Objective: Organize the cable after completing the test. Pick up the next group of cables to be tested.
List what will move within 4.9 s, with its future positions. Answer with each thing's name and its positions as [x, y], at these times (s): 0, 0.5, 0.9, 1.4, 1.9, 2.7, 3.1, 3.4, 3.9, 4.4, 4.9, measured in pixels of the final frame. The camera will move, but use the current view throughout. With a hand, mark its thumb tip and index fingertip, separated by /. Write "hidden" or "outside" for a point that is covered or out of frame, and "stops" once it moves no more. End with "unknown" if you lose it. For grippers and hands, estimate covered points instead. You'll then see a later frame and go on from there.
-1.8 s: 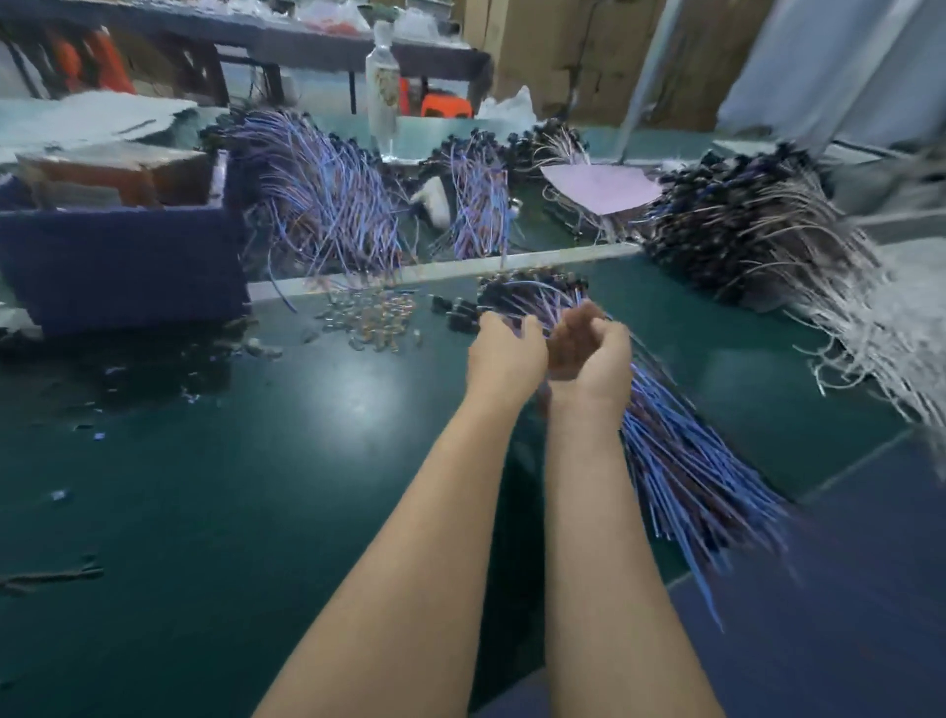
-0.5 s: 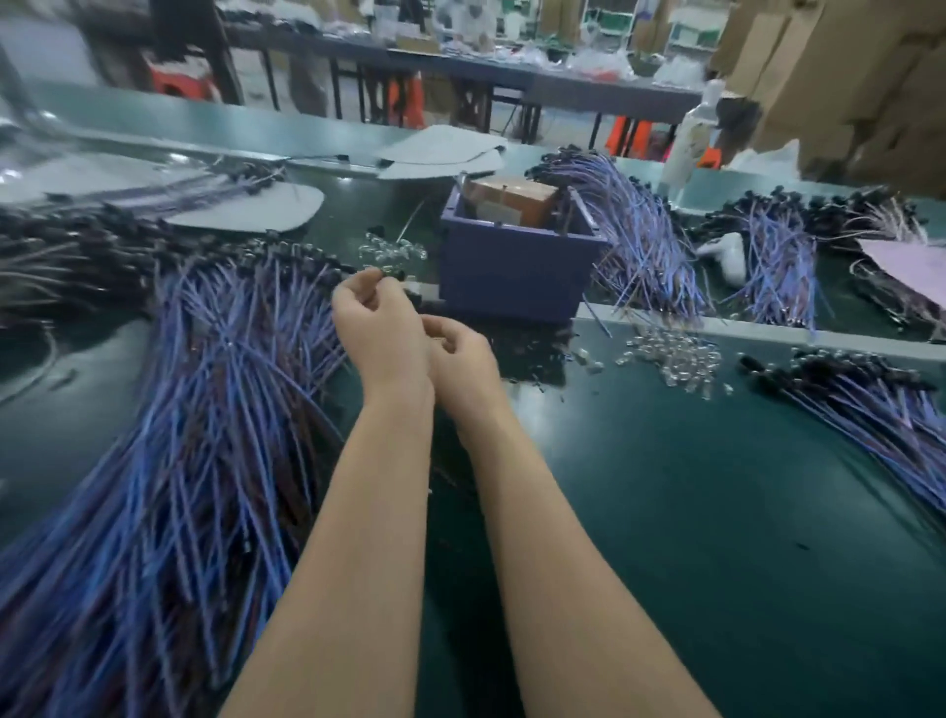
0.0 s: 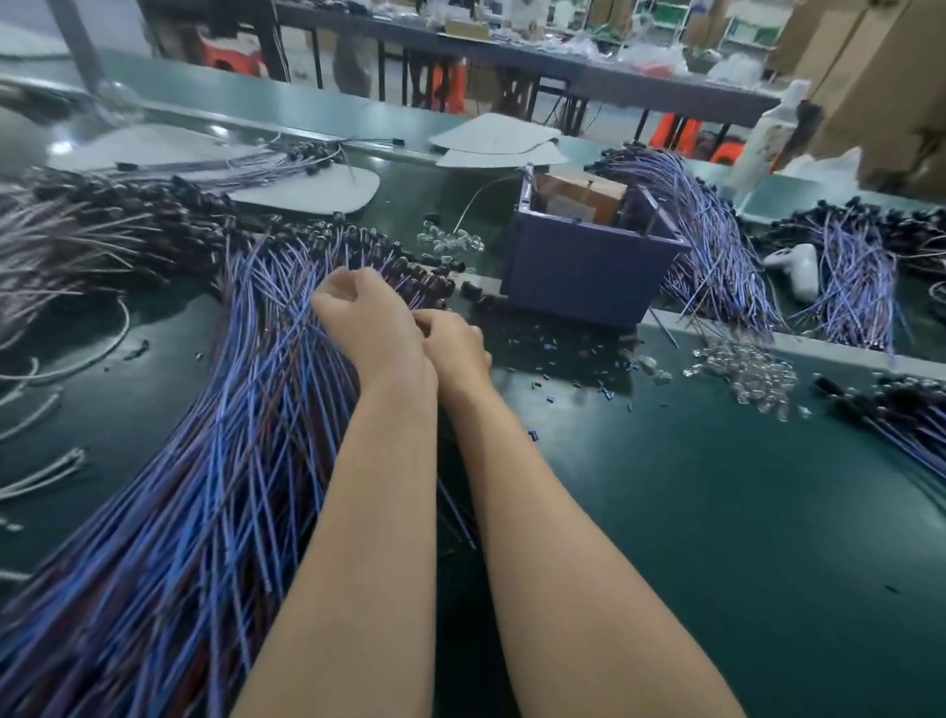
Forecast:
blue and brown cable with black bulb socket: hidden hidden hidden hidden [551, 298] [721, 374] [747, 355] [772, 427] [722, 469] [676, 494] [678, 499]
left hand: [367, 285]/[362, 273] [368, 284]/[362, 273] [369, 287]/[364, 275] [362, 286]/[354, 274] [511, 291]/[520, 306] [611, 352]/[607, 362] [590, 339]/[601, 349] [567, 303]/[570, 295] [579, 319]/[590, 326] [651, 369]/[661, 375] [644, 374]/[661, 379]
right hand: [404, 325]/[388, 319] [419, 324]/[420, 325] [406, 299]/[396, 311] unknown

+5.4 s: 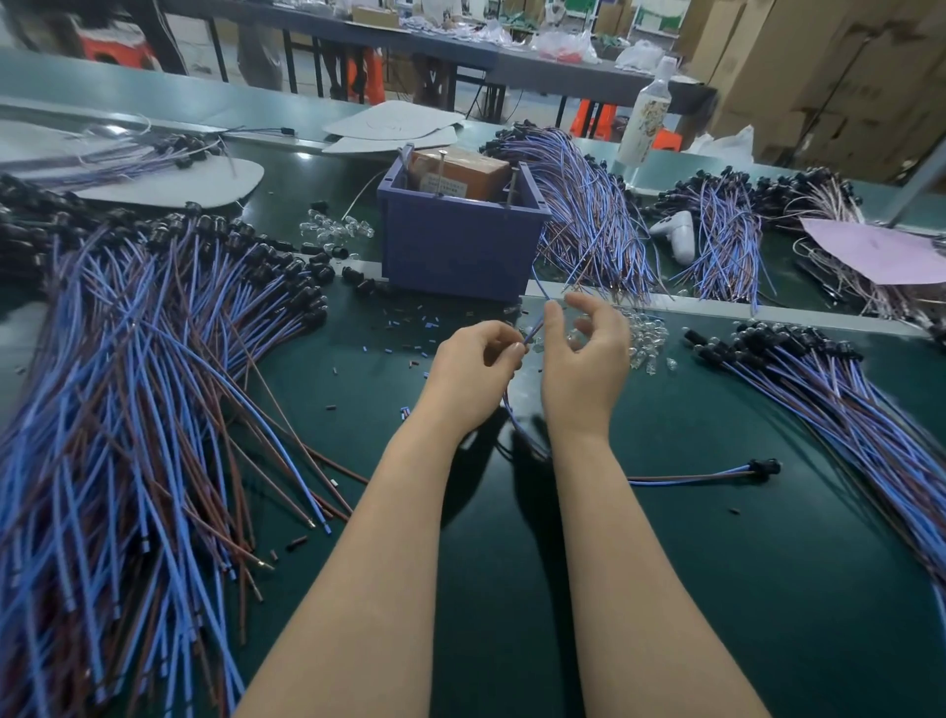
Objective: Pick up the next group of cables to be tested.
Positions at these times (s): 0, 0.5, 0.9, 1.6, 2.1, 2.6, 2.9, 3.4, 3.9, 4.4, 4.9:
blue and brown cable with black bulb socket: [542, 452] [546, 455] [542, 453] [545, 453] [541, 450] [552, 453] [552, 456] [548, 443] [464, 317] [478, 371] [493, 393]
left hand: [517, 343]/[529, 346] [514, 344]/[523, 347] [512, 342]/[521, 347] [512, 344]/[521, 350] [507, 341]/[518, 348] [505, 340]/[517, 346] [509, 342]/[521, 346] [498, 331]/[511, 333] [432, 283]/[440, 284] [439, 261]/[448, 269] [471, 322]/[479, 326]
right hand: [552, 302]/[560, 297] [540, 315]/[558, 311] [544, 313]/[559, 300] [554, 320]/[561, 311] [551, 327]/[555, 322] [572, 318]/[563, 292] [564, 316]/[555, 301] [543, 322]/[543, 314] [460, 314]/[451, 325] [428, 226]/[427, 236] [485, 314]/[473, 319]

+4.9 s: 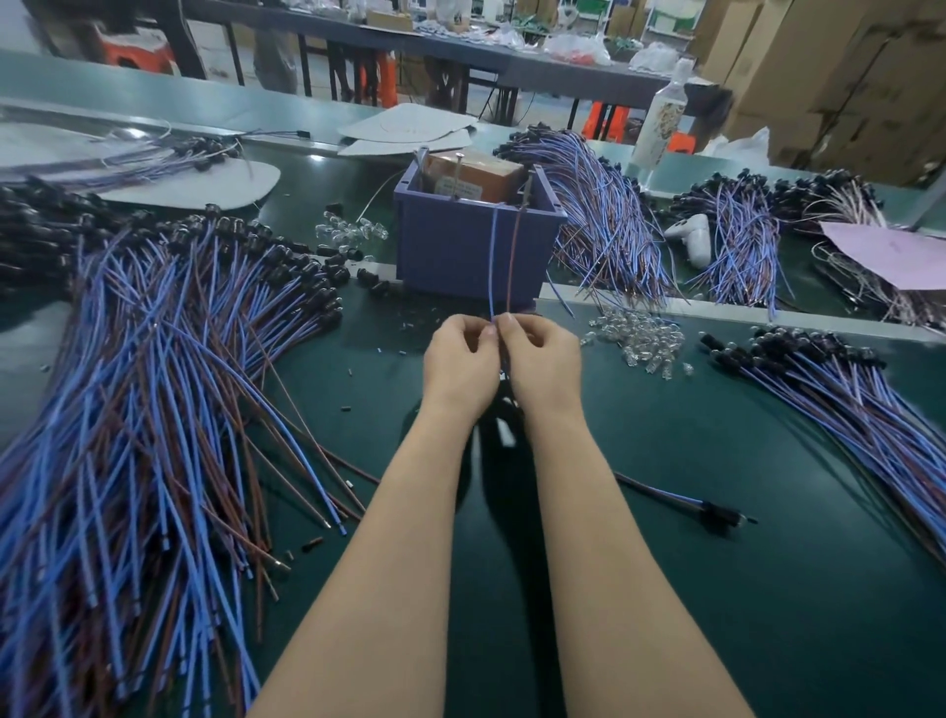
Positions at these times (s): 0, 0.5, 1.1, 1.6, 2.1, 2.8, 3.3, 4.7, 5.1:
blue and brown cable with black bulb socket: [507, 397] [490, 389] [487, 395] [489, 396] [490, 397] [488, 392] [486, 394] [489, 398] [490, 402]
left hand: [486, 325]/[494, 329] [450, 298]/[454, 299] [441, 307]/[453, 301] [454, 289]/[460, 295] [451, 286]/[468, 294] [464, 289]/[483, 295] stops
right hand: [500, 318]/[488, 322] [516, 302]/[517, 282] stops

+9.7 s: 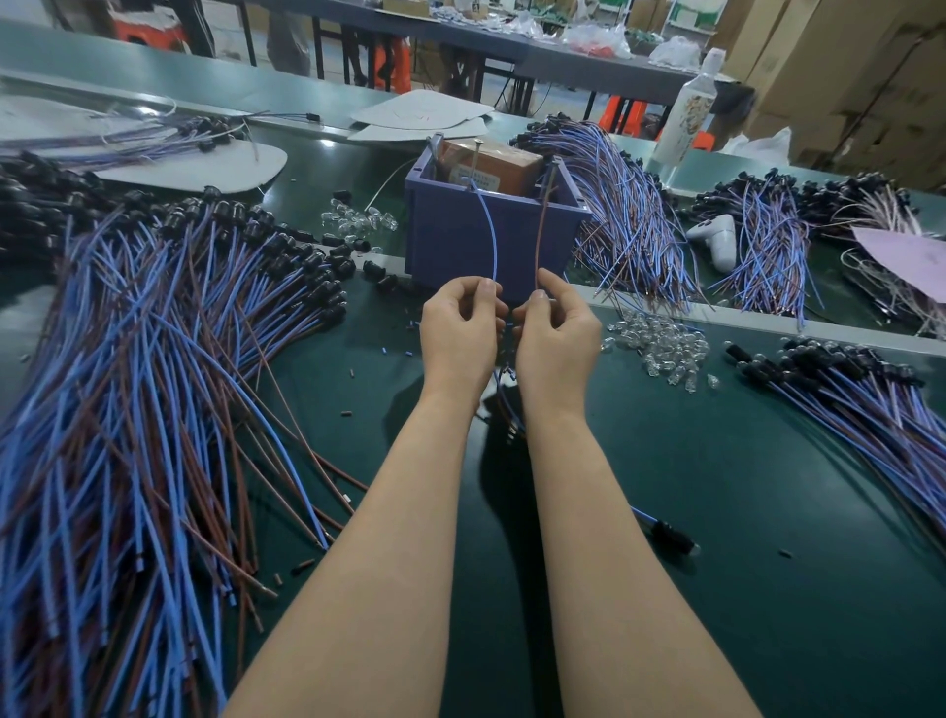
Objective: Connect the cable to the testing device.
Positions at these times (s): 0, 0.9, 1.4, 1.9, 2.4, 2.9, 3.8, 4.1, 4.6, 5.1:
blue and brown cable with black bulb socket: [510, 409] [511, 410] [514, 444] [533, 479] [812, 360] outside outside hidden hidden hidden
left hand: [483, 282]/[498, 288] [483, 283]/[498, 290] [530, 273]/[535, 271] [622, 308]/[636, 334] [757, 347]/[745, 358] [937, 447]/[939, 439] [859, 417]/[855, 418] [587, 283]/[604, 269] [207, 251]/[210, 230] [191, 250]/[189, 223]
right hand: [536, 294]/[532, 271] [534, 294]/[529, 273] [526, 307]/[525, 282] [698, 283]/[678, 308] outside outside [932, 481]/[894, 494] [620, 341]/[605, 346] [275, 349]/[282, 336] [271, 306]/[262, 292]

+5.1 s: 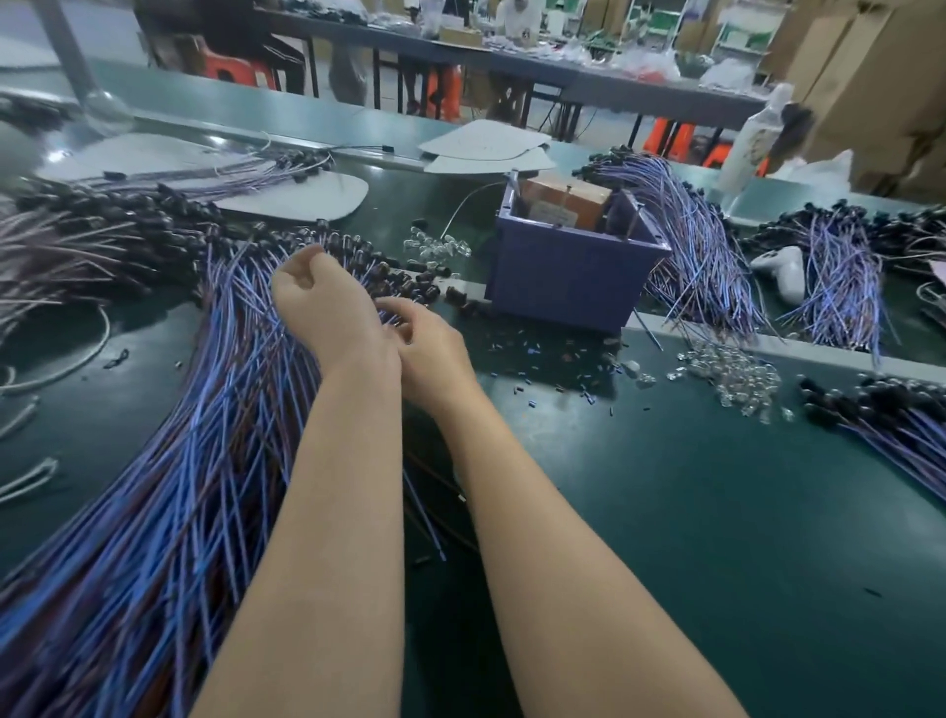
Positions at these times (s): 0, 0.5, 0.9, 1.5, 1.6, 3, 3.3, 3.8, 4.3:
blue and brown cable with black bulb socket: hidden [448, 305] [656, 348] [703, 377] [705, 373] [744, 390] [711, 422] [723, 478] [678, 521]
left hand: [325, 276]/[327, 253] [408, 252]/[415, 233] [633, 358]/[641, 370] [554, 352]/[558, 356] [548, 348]/[560, 352] [617, 339]/[634, 355] [600, 324]/[617, 332] [602, 336]/[615, 341] [651, 396]/[657, 413]
right hand: [379, 325]/[369, 311] [456, 285]/[464, 281] [729, 324]/[732, 319] [798, 385]/[783, 382] [788, 384]/[776, 383] [635, 346]/[631, 363] [592, 367]/[596, 403] [603, 376]/[586, 395] [704, 346]/[700, 351]

